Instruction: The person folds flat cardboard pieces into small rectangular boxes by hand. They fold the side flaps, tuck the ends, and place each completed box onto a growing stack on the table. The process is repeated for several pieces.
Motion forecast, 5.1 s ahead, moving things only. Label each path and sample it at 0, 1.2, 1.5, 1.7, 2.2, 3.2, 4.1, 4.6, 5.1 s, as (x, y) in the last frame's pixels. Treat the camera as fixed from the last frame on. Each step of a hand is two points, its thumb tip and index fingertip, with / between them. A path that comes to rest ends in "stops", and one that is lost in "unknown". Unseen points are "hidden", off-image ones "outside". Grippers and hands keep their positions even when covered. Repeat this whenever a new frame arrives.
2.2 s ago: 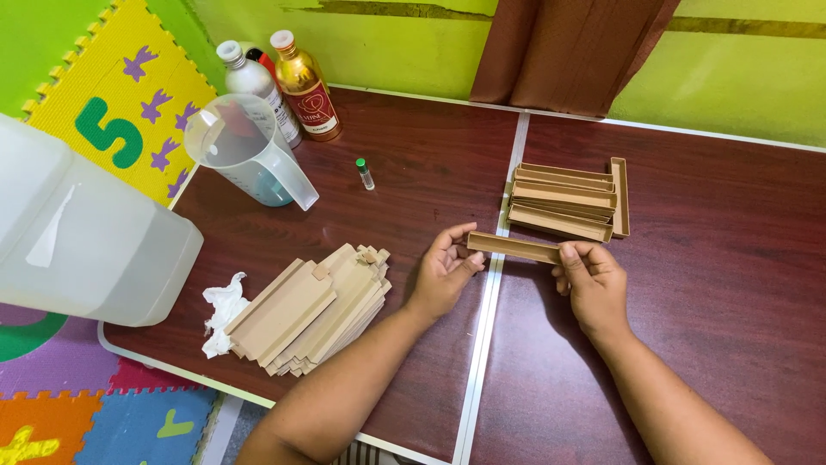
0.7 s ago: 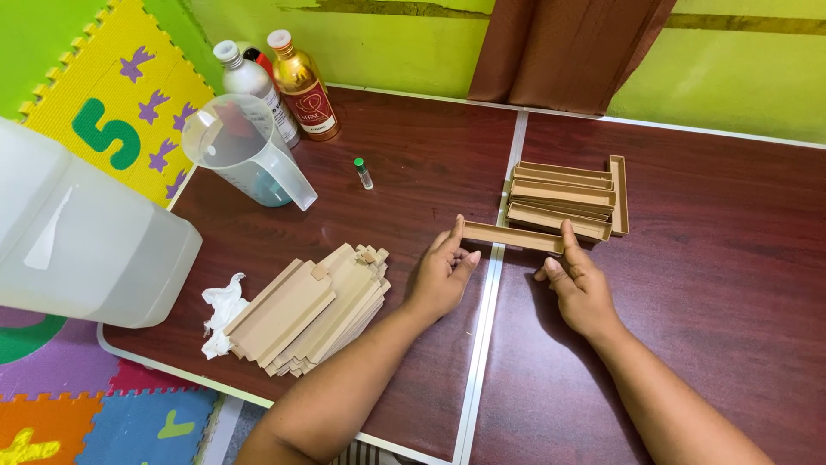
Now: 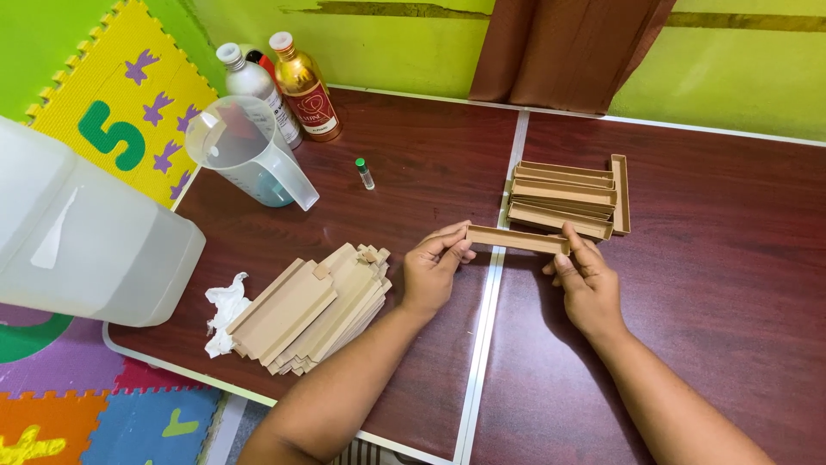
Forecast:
folded brown cardboard box: (518, 240) (511, 241) (509, 242) (504, 246) (512, 260) (496, 248) (628, 188) (622, 186) (621, 183)
left hand: (467, 241)/(465, 227) (460, 242)/(443, 208) (459, 241)/(442, 208) (457, 238)/(441, 209) (470, 245)/(466, 214) (453, 232)/(452, 207) (475, 250)/(468, 223) (474, 251)/(471, 226) (477, 253)/(479, 233)
right hand: (561, 257)/(567, 223) (554, 263)/(561, 235) (549, 267)/(563, 233) (539, 274)/(552, 240) (519, 285)/(529, 258) (527, 277)/(535, 259) (631, 216)/(651, 217) (627, 220)/(651, 211) (582, 239)/(589, 230)

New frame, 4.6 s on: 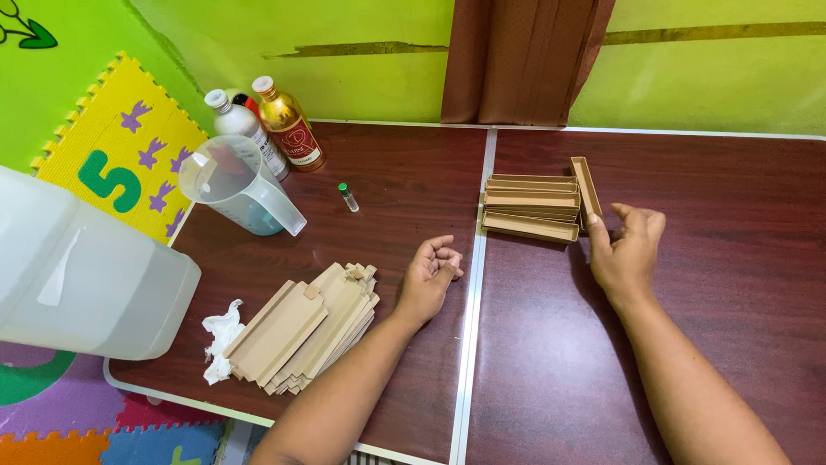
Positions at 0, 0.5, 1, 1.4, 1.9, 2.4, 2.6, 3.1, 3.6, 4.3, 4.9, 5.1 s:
creased cardboard box blank: (276, 332) (276, 332) (276, 332) (284, 328) (297, 319) (486, 283) (486, 265) (516, 248) (517, 250) (515, 262) (534, 291) (533, 301)
left hand: (455, 260)/(451, 237) (458, 261)/(459, 243) (432, 255)/(430, 244) (305, 296)/(289, 278) (291, 300)/(280, 299) (468, 259)/(461, 252) (469, 244)/(459, 239) (496, 245)/(497, 239) (491, 243)/(489, 240) (511, 257)/(503, 250) (527, 275)/(522, 278) (530, 281)/(525, 286)
right hand: (593, 220)/(614, 209) (554, 241)/(558, 231) (497, 313)/(493, 297) (498, 314)/(492, 293) (499, 313)/(494, 292) (499, 313)/(497, 282) (498, 297)/(502, 266) (531, 255)/(524, 248) (523, 263)/(523, 251) (516, 269)/(514, 260) (538, 253)/(544, 221) (540, 251)/(533, 240)

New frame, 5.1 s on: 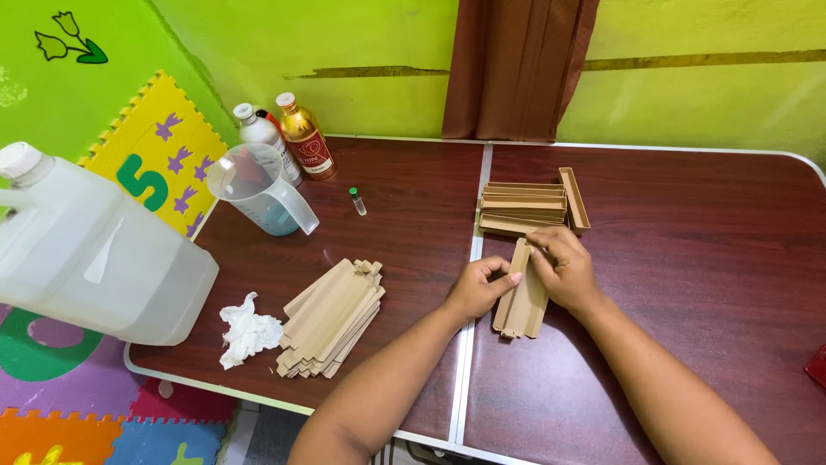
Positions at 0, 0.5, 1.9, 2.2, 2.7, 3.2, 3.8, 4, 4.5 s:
creased cardboard box blank: (525, 289) (530, 289) (500, 259) (500, 262) (513, 277) (490, 258) (511, 237) (504, 230) (503, 235)
left hand: (523, 273)/(518, 278) (523, 275)/(521, 280) (498, 244)/(495, 254) (509, 252)/(501, 260) (512, 270)/(506, 276) (490, 246)/(486, 256) (505, 260)/(498, 269) stops
right hand: (532, 249)/(526, 238) (550, 230)/(552, 224) (510, 263)/(509, 255) (513, 270)/(515, 267) (536, 250)/(530, 256) (502, 273)/(506, 279) (516, 258)/(515, 262) (508, 266)/(506, 265) (506, 267)/(506, 267)

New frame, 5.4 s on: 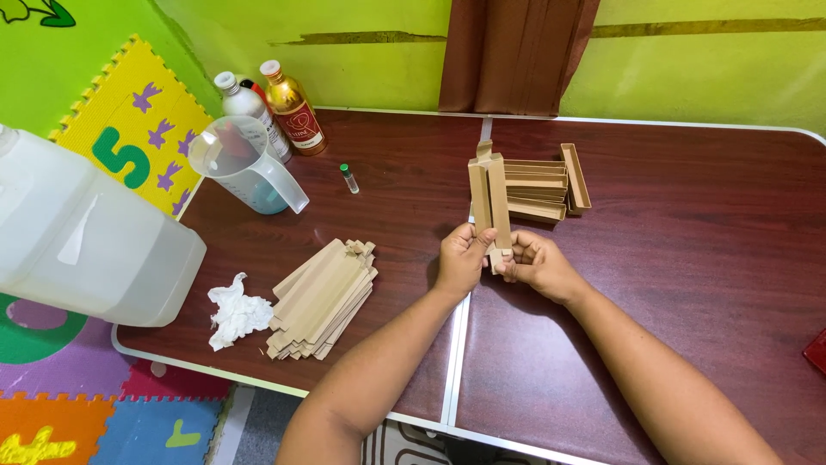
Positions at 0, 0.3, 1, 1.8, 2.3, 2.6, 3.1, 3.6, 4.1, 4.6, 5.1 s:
creased cardboard box blank: (490, 208) (498, 210) (495, 234) (498, 240) (491, 243) stops
left hand: (493, 228)/(490, 242) (499, 232)/(493, 247) (496, 229)/(492, 244) (503, 235)/(497, 248) (487, 223)/(488, 241) (477, 219)/(481, 239) (482, 223)/(483, 238) (477, 221)/(480, 239) (482, 220)/(482, 235) (474, 222)/(485, 234) (482, 223)/(490, 230)
right hand: (495, 270)/(494, 249) (506, 245)/(505, 243) (503, 254)/(506, 251) (504, 250)/(508, 257) (501, 253)/(503, 255) (494, 257)/(495, 260) (498, 255)/(499, 256) stops

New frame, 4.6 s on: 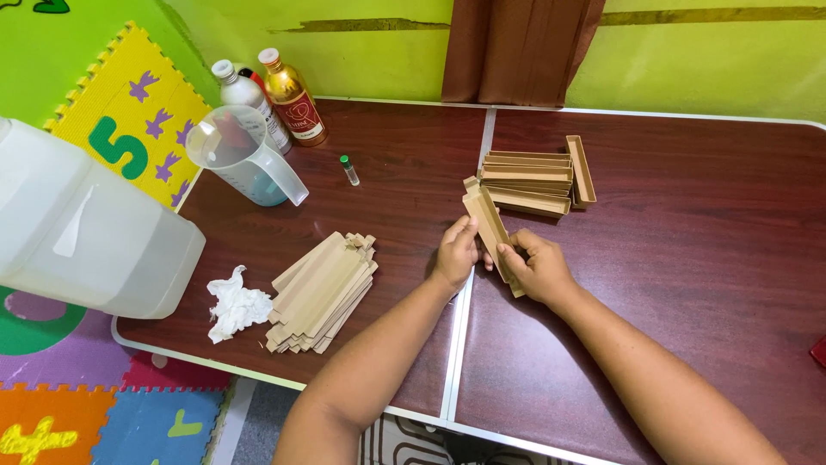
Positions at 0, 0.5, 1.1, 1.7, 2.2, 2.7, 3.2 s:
left hand: (477, 216)/(488, 228) (485, 217)/(493, 224) (488, 217)/(487, 228) (489, 218)/(488, 227) (493, 221)/(490, 229) (487, 219)/(486, 226) (486, 223)/(486, 231)
right hand: (500, 248)/(504, 249) (502, 248)/(504, 249) (494, 257)/(500, 253) (499, 258)/(501, 254) (494, 261)/(497, 256) (495, 259)/(499, 240) (494, 256)/(493, 220)

